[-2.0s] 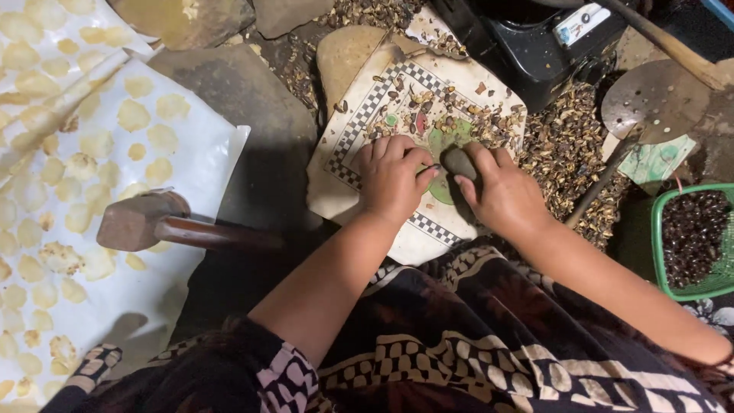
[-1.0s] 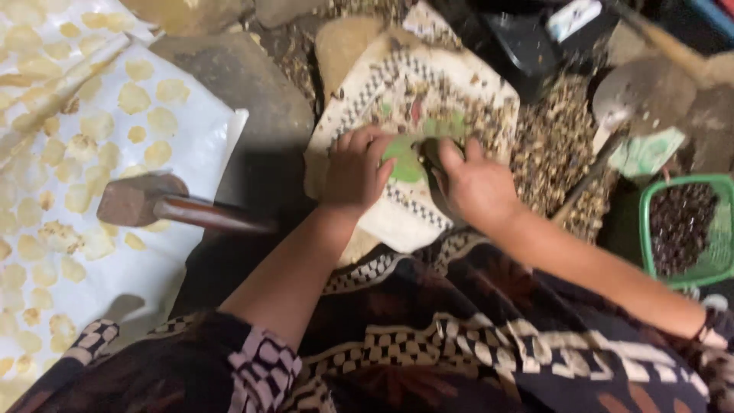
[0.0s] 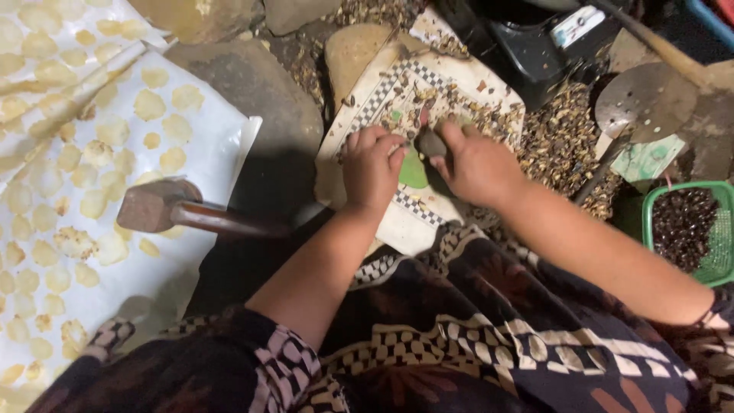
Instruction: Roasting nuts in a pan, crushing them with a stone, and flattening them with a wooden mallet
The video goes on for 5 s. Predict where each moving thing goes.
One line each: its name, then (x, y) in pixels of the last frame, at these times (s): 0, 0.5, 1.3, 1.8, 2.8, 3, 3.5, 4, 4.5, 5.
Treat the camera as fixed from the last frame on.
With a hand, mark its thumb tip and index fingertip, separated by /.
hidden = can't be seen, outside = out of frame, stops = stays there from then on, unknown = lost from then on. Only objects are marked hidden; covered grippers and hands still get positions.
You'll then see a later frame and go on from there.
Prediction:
round grey stone: (432, 143) (424, 135) (434, 135) (427, 133) (403, 133) (398, 142) (385, 127) (403, 127) (429, 108) (429, 108)
first handful of nuts: (405, 147) (405, 147) (406, 146) (377, 143) (375, 145) (375, 145) (375, 145) (375, 145) (392, 139) (409, 133)
left hand: (405, 153)/(403, 143) (388, 153)/(392, 138) (407, 158)/(399, 141) (380, 148)/(377, 135) (376, 152)/(365, 126) (372, 157)/(351, 125) (362, 159)/(344, 124) (362, 162)/(349, 127) (373, 158)/(368, 130) (412, 136)/(409, 131)
right hand: (437, 170)/(441, 140) (423, 161)/(426, 127) (429, 161)/(436, 125) (419, 162)/(434, 135) (404, 161)/(411, 132) (405, 166)/(408, 136) (391, 151)/(394, 115) (399, 145)/(396, 109) (407, 176)/(411, 166) (417, 135)/(417, 147)

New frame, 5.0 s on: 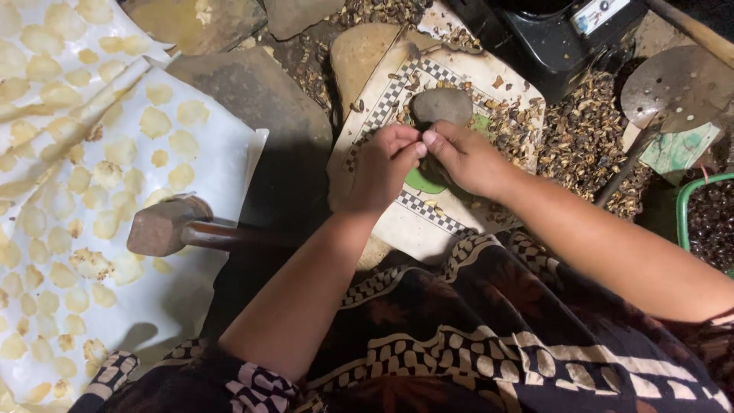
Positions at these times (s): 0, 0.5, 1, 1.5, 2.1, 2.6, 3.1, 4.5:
first handful of nuts: (421, 138) (437, 152) (422, 159) (422, 159) hidden hidden hidden (377, 136)
left hand: (424, 141)/(420, 134) (432, 148)/(435, 150) (410, 160)/(411, 156) (388, 142)/(396, 131) (408, 143)/(409, 144) (388, 138)/(381, 131) (404, 165)/(408, 157) (380, 113)/(399, 105)
right hand: (429, 139)/(429, 151) (438, 138)/(440, 160) (473, 206)/(478, 201) (442, 165)/(436, 154) (452, 176)/(450, 164) (429, 176)/(428, 165) (444, 206)/(439, 199) (505, 133)/(501, 116)

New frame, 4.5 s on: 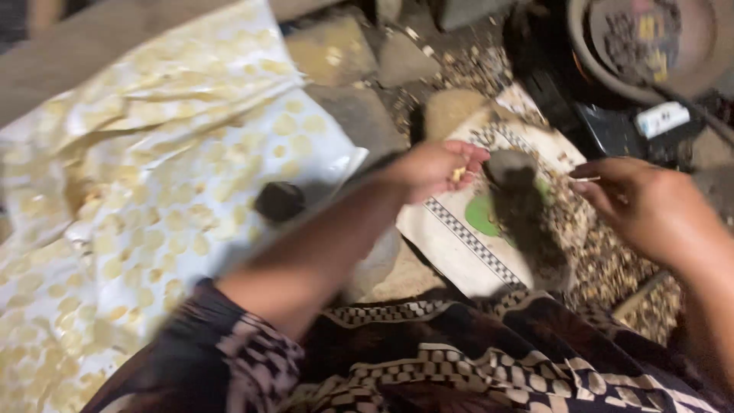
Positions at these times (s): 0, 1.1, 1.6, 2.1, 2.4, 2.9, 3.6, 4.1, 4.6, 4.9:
mallet with brown wooden handle: (280, 203) (426, 60) (359, 111) (351, 93) (338, 168) (334, 166) (310, 168) (326, 142) (331, 198) (330, 176)
white plastic sheet with flattened yellow chips: (201, 218) (228, 210) (206, 217) (211, 220) (217, 228) stops
first handful of nuts: (459, 174) hidden hidden (249, 176) (249, 176) (249, 176) (249, 176) (249, 176) (246, 179) (244, 181)
left hand: (467, 157)/(483, 155) (329, 143)/(331, 144) (267, 161)/(264, 153) (319, 163)/(316, 152) (274, 173)/(258, 156) (272, 182)/(263, 177) (264, 174)/(262, 171) (311, 201)/(311, 199) (252, 186)/(245, 175) (246, 180)/(237, 176)
right hand: (574, 191)/(571, 178) (388, 140)/(411, 130) (346, 136)/(377, 121) (347, 122)/(363, 134) (335, 182)/(359, 166) (332, 188)/(354, 169) (311, 183)/(337, 169) (324, 169)/(339, 164) (321, 218)/(350, 202) (318, 199)/(344, 190)

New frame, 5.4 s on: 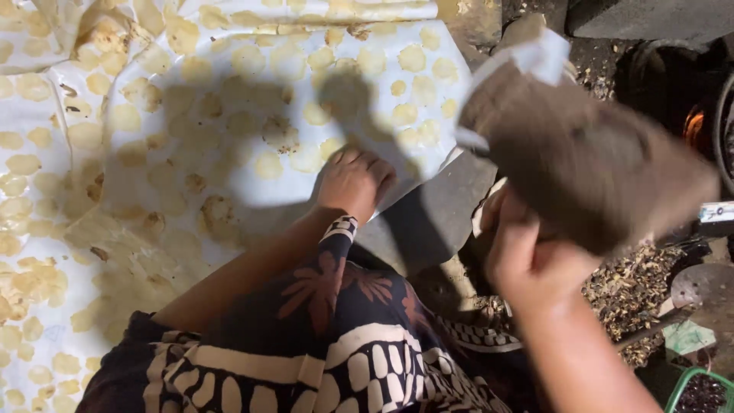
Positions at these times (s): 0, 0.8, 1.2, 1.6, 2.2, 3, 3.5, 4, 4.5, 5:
mallet with brown wooden handle: (562, 178) (411, 178) (605, 132) (486, 142) (503, 125) (461, 116) stops
white plastic sheet with flattened yellow chips: (275, 142) (279, 140) (285, 134) (286, 136) (278, 140) (323, 95) stops
second handful of nuts: hidden hidden hidden hidden hidden hidden outside (710, 123) (696, 170) (613, 202)
left hand: (394, 179)/(386, 177) (360, 88)/(359, 85) (448, 133)/(463, 101) (375, 92)/(385, 57) (357, 134)/(353, 71) (299, 197)/(316, 134) unknown
right hand: (484, 195)/(487, 225) (404, 202)/(433, 196) (560, 150)/(578, 154) (472, 156)/(498, 149) (487, 143)/(506, 131) (510, 202)/(522, 188) outside (700, 136)/(705, 132) (706, 161)/(690, 156) (597, 232)/(616, 208)

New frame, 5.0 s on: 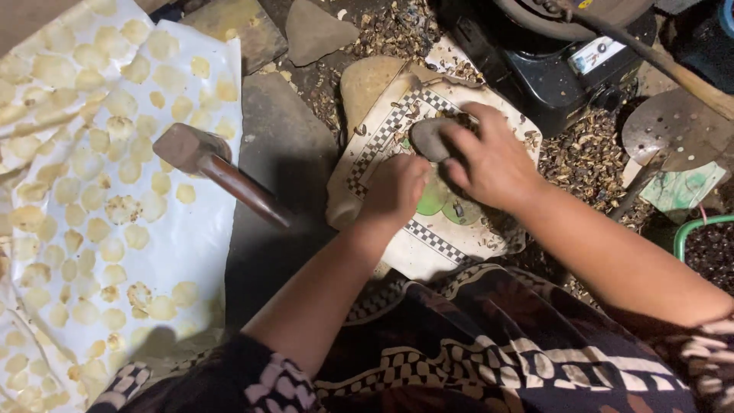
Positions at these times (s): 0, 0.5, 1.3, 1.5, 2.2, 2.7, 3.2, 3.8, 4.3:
round grey stone: (435, 139) (470, 166) (447, 183) (448, 180) (404, 172) (415, 151) (415, 169) (418, 173) (409, 160)
second handful of nuts: (441, 129) (412, 185) (418, 183) (410, 183) (383, 181) (388, 174) (390, 173) (393, 171) hidden
left hand: (423, 179)/(426, 173) (419, 191)/(417, 180) (419, 188)/(415, 177) (415, 194)/(410, 173) (392, 188)/(387, 174) (391, 179)/(390, 169) (398, 177)/(396, 162) (398, 178)/(391, 165) (392, 187)/(370, 151)
right hand: (446, 167)/(442, 136) (457, 191)/(468, 152) (441, 196)/(456, 169) (442, 199)/(453, 163) (404, 189)/(405, 151) (414, 174)/(419, 143) (420, 191)/(416, 153) (422, 195)/(419, 153) (410, 184)/(410, 149)

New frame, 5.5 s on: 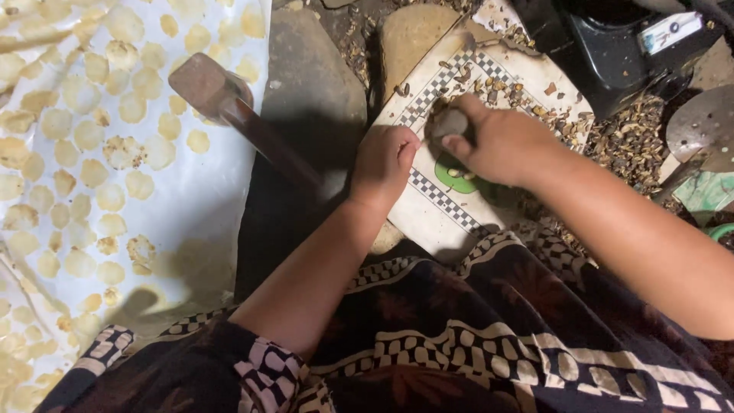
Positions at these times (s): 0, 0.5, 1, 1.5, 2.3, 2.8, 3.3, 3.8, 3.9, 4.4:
round grey stone: (450, 125) (493, 85) (504, 96) stops
mallet with brown wooden handle: (234, 110) (234, 110) (234, 110) (234, 110) (234, 110) (234, 110) (234, 110) (230, 109) (246, 105) (206, 84)
white plastic sheet with flattened yellow chips: (126, 155) (126, 155) (126, 155) (126, 155) (126, 155) (126, 155) (126, 155) (126, 155) (126, 155) (130, 200)
second handful of nuts: (460, 173) (460, 173) (460, 173) (442, 157) (416, 132) (419, 140) (376, 127) hidden hidden hidden
left hand: (418, 146)/(415, 143) (442, 132)/(431, 127) (461, 192)/(457, 197) (451, 147)/(455, 148) (403, 129)/(425, 121) (417, 107)/(428, 117) (406, 95)/(422, 82) (143, 176)/(140, 161) (145, 179)/(137, 168) (215, 157)/(197, 142)
right hand: (450, 151)/(456, 118) (489, 124)/(481, 71) (473, 158)/(477, 142) (493, 172)/(494, 160) (453, 114)/(446, 110) (442, 141)/(448, 119) (514, 122)/(514, 106) (240, 127)/(264, 95) (246, 110)/(267, 78) (222, 108)/(246, 94)

